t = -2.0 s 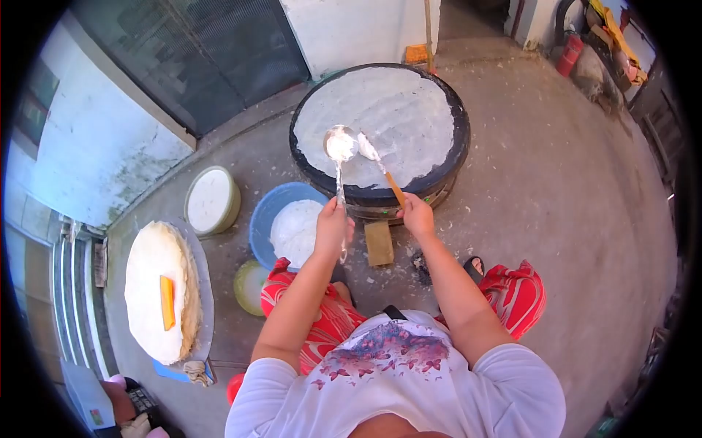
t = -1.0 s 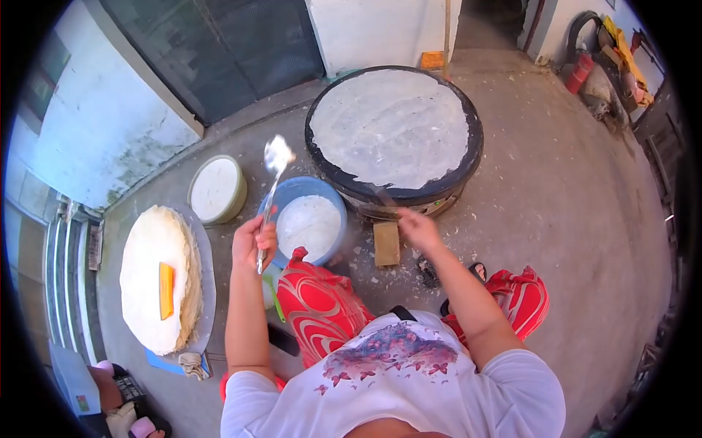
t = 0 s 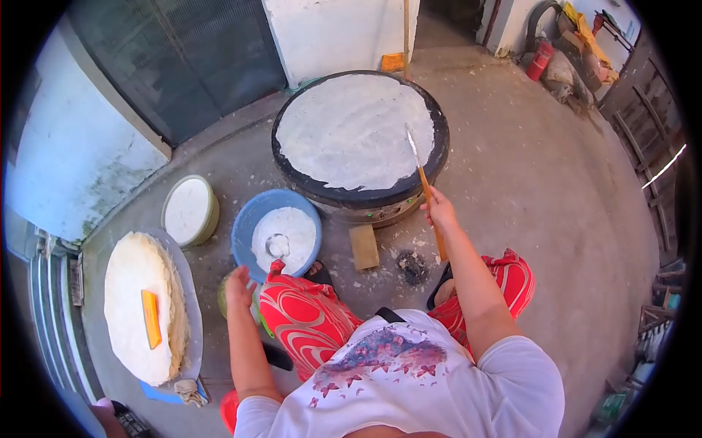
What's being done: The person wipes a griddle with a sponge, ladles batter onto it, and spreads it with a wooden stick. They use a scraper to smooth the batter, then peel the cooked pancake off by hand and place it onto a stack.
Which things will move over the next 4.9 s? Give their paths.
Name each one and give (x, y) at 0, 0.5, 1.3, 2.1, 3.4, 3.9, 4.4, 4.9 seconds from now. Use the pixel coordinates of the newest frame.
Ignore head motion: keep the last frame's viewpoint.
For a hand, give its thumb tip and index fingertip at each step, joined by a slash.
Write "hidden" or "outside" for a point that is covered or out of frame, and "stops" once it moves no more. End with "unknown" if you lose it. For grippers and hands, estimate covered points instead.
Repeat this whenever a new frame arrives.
wooden spreading stick: (424, 184) (423, 191) (382, 221) (355, 144) (353, 154) (375, 171) (362, 177) (367, 178)
left hand: (239, 267)/(244, 265) (254, 212)/(260, 203) (323, 167)/(328, 164) (336, 181)/(344, 178) (337, 178)/(346, 174) (345, 185)/(353, 180) stops
right hand: (428, 202)/(431, 186) (430, 211)/(430, 199) (406, 246)/(397, 233) (373, 175)/(373, 156) (363, 172)/(357, 167) (408, 206)/(401, 192) (397, 212)/(390, 201) (404, 214)/(399, 203)

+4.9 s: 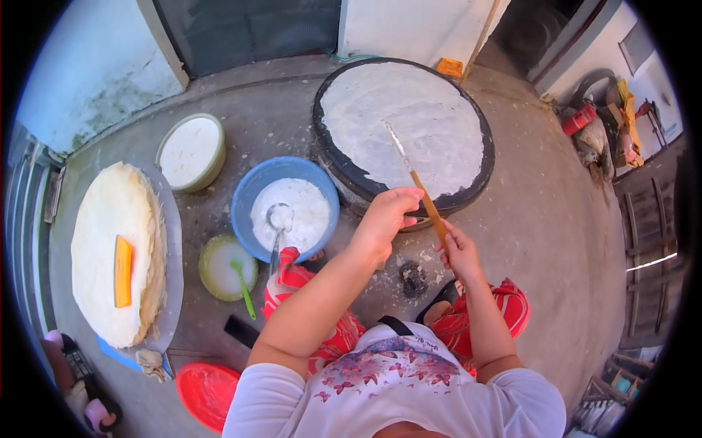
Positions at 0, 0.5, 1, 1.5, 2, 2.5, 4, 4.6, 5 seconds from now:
wooden spreading stick: (419, 185) (391, 173) (421, 187) (426, 190) (411, 187) (291, 239) (264, 267) (287, 220) (318, 208)
left hand: (415, 196)/(422, 194) (416, 195)/(422, 193) (415, 198)/(423, 195) (375, 168)/(383, 161) (228, 220)/(229, 207) (253, 296)/(237, 292) (236, 305)/(236, 306) (241, 303)/(249, 310) (243, 297)/(231, 288)
right hand: (447, 237)/(442, 222) (422, 218)/(416, 207) (447, 233)/(442, 221) (448, 238)/(445, 224) (435, 240)/(431, 223) (331, 253)/(312, 238) (293, 256)/(280, 254) (318, 238)/(308, 226) (329, 246)/(336, 225)

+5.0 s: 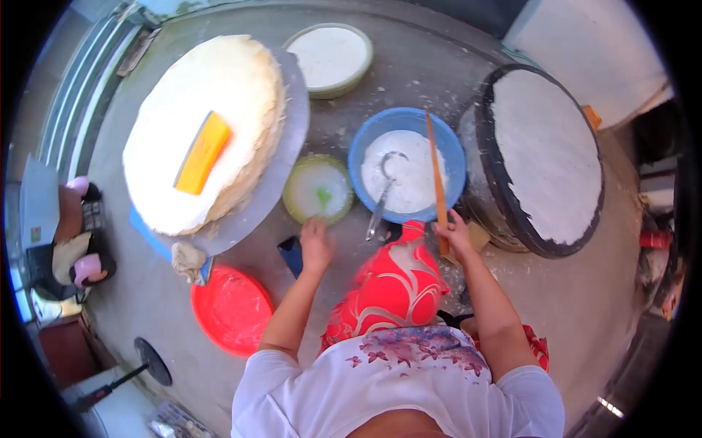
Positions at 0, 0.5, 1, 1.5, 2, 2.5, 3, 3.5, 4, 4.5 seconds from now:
orange scraper with metal blade: (203, 153) (210, 143) (184, 112) (477, 260) (590, 247) (608, 181) (596, 126) (489, 66) (492, 236) (598, 243)
left hand: (330, 233)/(321, 219) (217, 162)/(185, 152) (174, 129)/(167, 128) (496, 286)/(518, 273) (442, 278)/(449, 248) (495, 234)/(488, 208) (493, 203)/(480, 186) (492, 209)/(476, 192) (458, 260)/(454, 235) (451, 271)/(449, 249)
right hand: (438, 226)/(451, 208) (451, 246)/(455, 232) (454, 255)/(457, 245) (518, 276)/(521, 261) (597, 251)/(604, 254) (614, 188)/(623, 186) (605, 132)/(610, 123) (513, 62)/(504, 45) (531, 231)/(527, 222) (601, 247)/(607, 247)

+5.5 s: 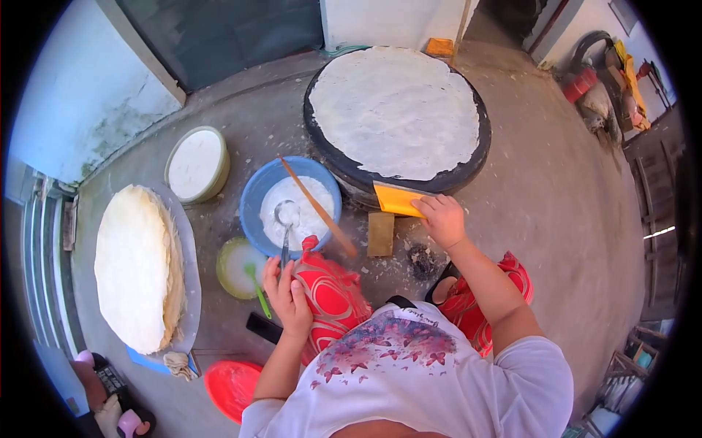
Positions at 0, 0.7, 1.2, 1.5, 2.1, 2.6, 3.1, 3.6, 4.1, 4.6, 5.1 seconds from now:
orange scraper with metal blade: (403, 199) (383, 174) (367, 162) (360, 150) (398, 128) (411, 225) (406, 233) (417, 235) (416, 243) (418, 243) (417, 249)
large thin pancake: (395, 113) (395, 113) (395, 105) (397, 103) (412, 91) (398, 106) (401, 110) (417, 79) (377, 128) (340, 89) (400, 95)
left hand: (295, 283)/(291, 266) (313, 200)/(308, 174) (363, 124)/(363, 124) (372, 108)/(373, 109) (385, 80)/(389, 78) (358, 147)/(364, 136) (413, 174)/(419, 166) (422, 116)/(431, 107) (311, 156)/(299, 161) outside (465, 126)/(462, 126)
right hand: (424, 215)/(417, 204) (403, 191)/(398, 176) (374, 180)/(370, 167) (348, 160)/(348, 156) (368, 117)/(366, 114) (430, 239)/(426, 226) (424, 250)/(421, 238) (435, 250)/(433, 243) (434, 256)/(430, 244) (436, 258)/(432, 247) (435, 264)/(430, 252)

